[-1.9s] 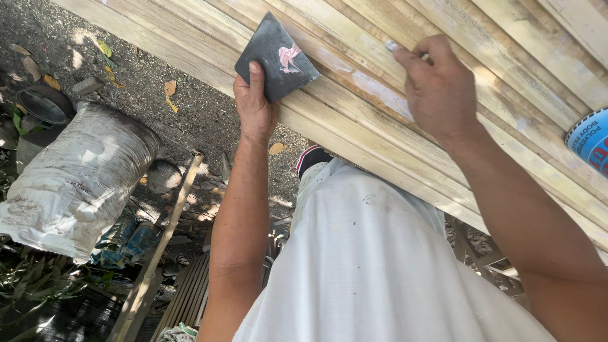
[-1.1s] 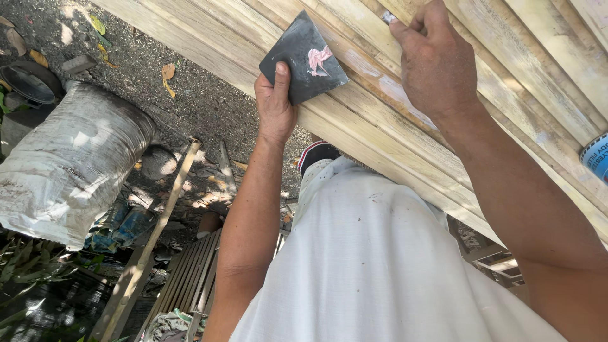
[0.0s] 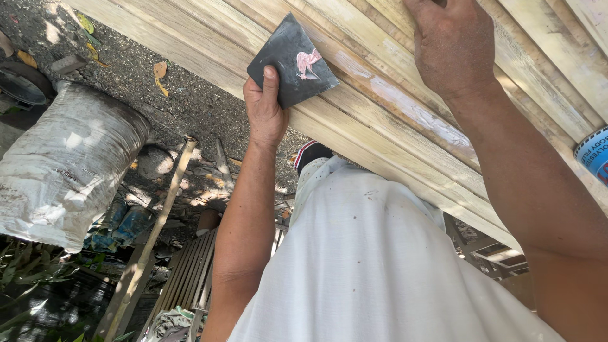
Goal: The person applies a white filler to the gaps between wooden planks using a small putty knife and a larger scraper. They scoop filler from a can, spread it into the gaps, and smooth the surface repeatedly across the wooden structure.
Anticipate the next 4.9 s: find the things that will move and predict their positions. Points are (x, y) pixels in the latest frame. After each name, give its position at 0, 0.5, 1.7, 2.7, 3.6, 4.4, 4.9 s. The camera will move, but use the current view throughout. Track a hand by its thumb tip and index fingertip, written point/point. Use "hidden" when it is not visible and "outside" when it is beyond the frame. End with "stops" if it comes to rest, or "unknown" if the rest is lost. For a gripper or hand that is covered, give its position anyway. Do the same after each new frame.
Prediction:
dark square scraper with pink filler: (292, 62) (289, 61) (219, 30) (214, 28) (212, 26) (214, 26) (233, 16)
small narrow putty knife: hidden hidden outside outside outside outside (254, 30)
left hand: (266, 70)/(284, 63) (264, 68)/(282, 61) (190, 45)/(208, 33) (186, 45)/(204, 30) (184, 45)/(206, 29) (185, 44)/(207, 30) (213, 36)/(226, 23)
right hand: (420, 15)/(408, 1) (429, 10)/outside outside (361, 2)/outside (340, 18)/(332, 7) (344, 21)/(337, 9) (285, 57)/(262, 37)

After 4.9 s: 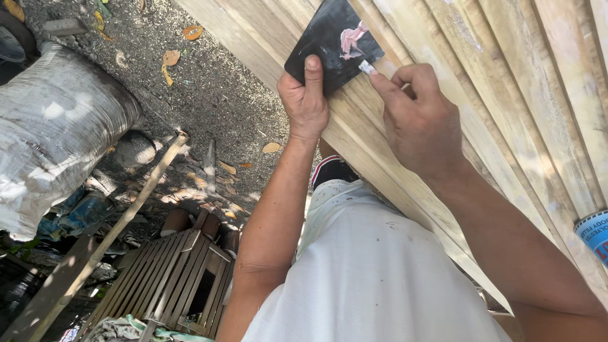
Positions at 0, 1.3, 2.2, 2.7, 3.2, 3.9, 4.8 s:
dark square scraper with pink filler: (334, 44) (336, 33) (374, 144) (447, 217) (507, 227) (450, 202) (416, 146)
small narrow putty knife: (367, 67) (427, 80) (525, 246) (553, 302) (556, 324) (605, 287) (537, 203)
left hand: (311, 60)/(321, 47) (315, 50)/(327, 39) (353, 146)/(362, 131) (439, 212)/(449, 202) (500, 233)/(500, 227) (456, 218)/(450, 194) (434, 149)/(424, 129)
right hand: (388, 98)/(376, 77) (440, 108)/(434, 90) (522, 264)/(527, 252) (542, 311)/(558, 304) (544, 333)/(562, 329) (599, 299)/(605, 293) (541, 220)/(539, 209)

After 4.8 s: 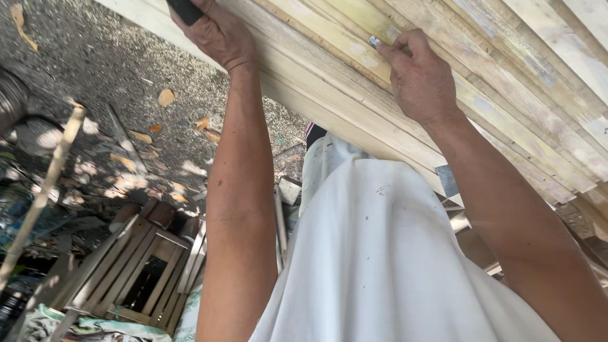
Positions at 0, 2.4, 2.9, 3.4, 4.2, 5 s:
dark square scraper with pink filler: (184, 9) hidden (199, 13) (199, 10) (200, 11) (207, 20)
small narrow putty knife: (375, 43) (355, 66) (404, 24) hidden hidden (394, 28)
right hand: (395, 68)/(381, 50) (367, 84)/(359, 70) (423, 51)/(409, 35) (439, 20)/outside (437, 13)/outside (419, 54)/(400, 37)

